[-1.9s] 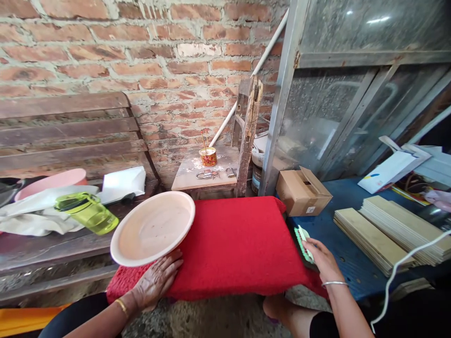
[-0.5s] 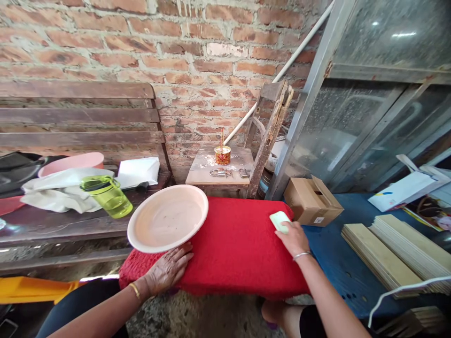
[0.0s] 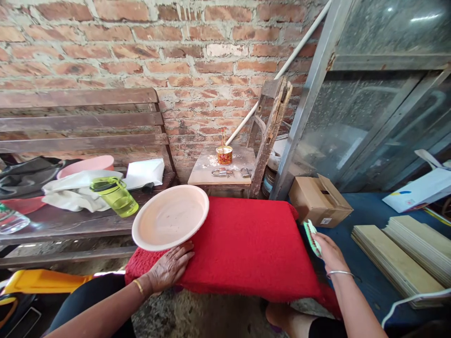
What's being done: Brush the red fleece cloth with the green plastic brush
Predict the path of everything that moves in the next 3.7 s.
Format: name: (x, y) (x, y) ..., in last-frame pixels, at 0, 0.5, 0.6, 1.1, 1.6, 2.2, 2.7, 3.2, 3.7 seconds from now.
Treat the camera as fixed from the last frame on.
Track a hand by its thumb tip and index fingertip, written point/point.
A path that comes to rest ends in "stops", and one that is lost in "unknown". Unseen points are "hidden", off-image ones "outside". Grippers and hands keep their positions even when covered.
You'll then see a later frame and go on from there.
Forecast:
green plastic brush: (312, 238) (316, 231) (294, 220) (221, 207) (307, 216) (252, 221) (308, 228) (314, 229) (318, 237)
right hand: (312, 233)/(311, 234) (311, 228)/(314, 231) (290, 221)/(293, 221) (220, 216)/(221, 209) (299, 216)/(306, 217) (251, 232)/(253, 225) (306, 226)/(309, 228) (307, 227)/(310, 230) (311, 238)/(315, 236)

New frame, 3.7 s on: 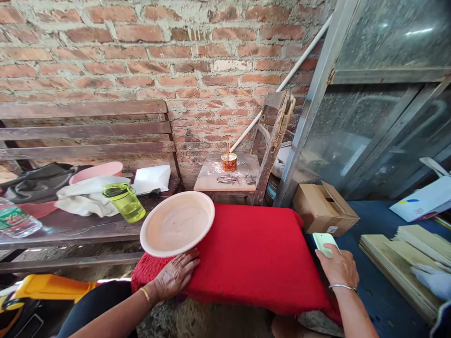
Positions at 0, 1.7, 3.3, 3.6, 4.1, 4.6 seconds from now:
green plastic brush: (326, 246) (330, 285) (346, 331) (256, 259) (296, 246) (226, 242)
right hand: (318, 246)/(323, 245) (316, 288)/(320, 285) outside/(343, 334) (254, 274)/(254, 263) (294, 256)/(297, 249) (224, 253)/(226, 245)

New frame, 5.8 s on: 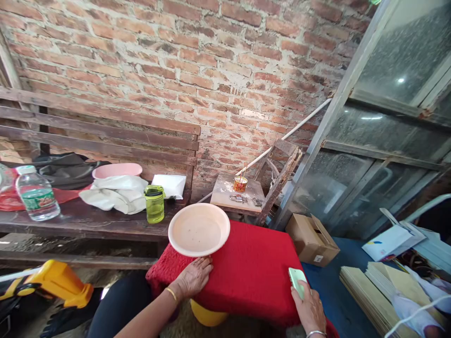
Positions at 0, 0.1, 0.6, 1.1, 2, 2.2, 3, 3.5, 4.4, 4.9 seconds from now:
green plastic brush: (299, 282) (298, 283) (285, 278) (262, 274) (282, 285) (316, 292) (291, 260) (240, 250) (244, 238) (273, 236)
right hand: (295, 287)/(297, 283) (295, 287)/(297, 283) (280, 283)/(282, 278) (263, 288)/(261, 277) (280, 294)/(279, 286) (310, 298)/(314, 293) (288, 264)/(290, 261) (240, 259)/(238, 252) (243, 245)/(243, 241) (269, 242)/(272, 239)

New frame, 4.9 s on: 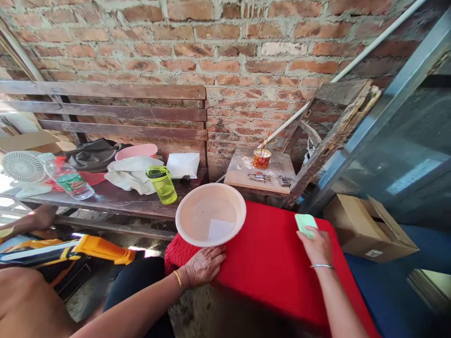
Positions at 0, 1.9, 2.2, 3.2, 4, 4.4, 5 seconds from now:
green plastic brush: (307, 225) (374, 266) (297, 240) (370, 266) (250, 208) (327, 224) (267, 229)
right hand: (300, 232)/(305, 229) (371, 260)/(369, 264) (297, 249)/(296, 242) (361, 265)/(361, 267) (247, 217)/(247, 212) (319, 226)/(324, 226) (264, 239)/(265, 232)

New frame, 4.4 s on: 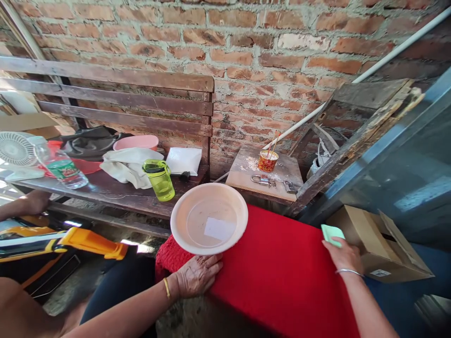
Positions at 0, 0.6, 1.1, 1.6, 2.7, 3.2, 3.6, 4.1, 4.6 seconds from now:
green plastic brush: (333, 237) (268, 237) (296, 258) (351, 283) outside outside (286, 332) (299, 311) (262, 302)
left hand: (212, 272)/(223, 267) (212, 271)/(224, 265) (210, 269)/(223, 264) (209, 268)/(222, 263) (211, 268)/(222, 262) (212, 268)/(223, 264) (214, 270)/(223, 267) (212, 269)/(221, 271) (208, 264)/(218, 268)
right hand: (324, 239)/(329, 239) (264, 248)/(265, 240) (291, 268)/(293, 260) (347, 292)/(348, 286) outside outside outside/(298, 313) (293, 324)/(298, 305) (260, 324)/(260, 298)

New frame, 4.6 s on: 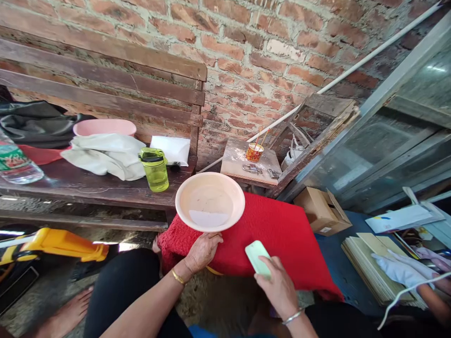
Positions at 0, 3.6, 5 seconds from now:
green plastic brush: (259, 259) (320, 249) (260, 218)
left hand: (213, 241)/(223, 243) (251, 251)/(256, 256) (233, 254)/(247, 245)
right hand: (260, 273)/(257, 258) (314, 251)/(314, 249) (262, 229)/(260, 222)

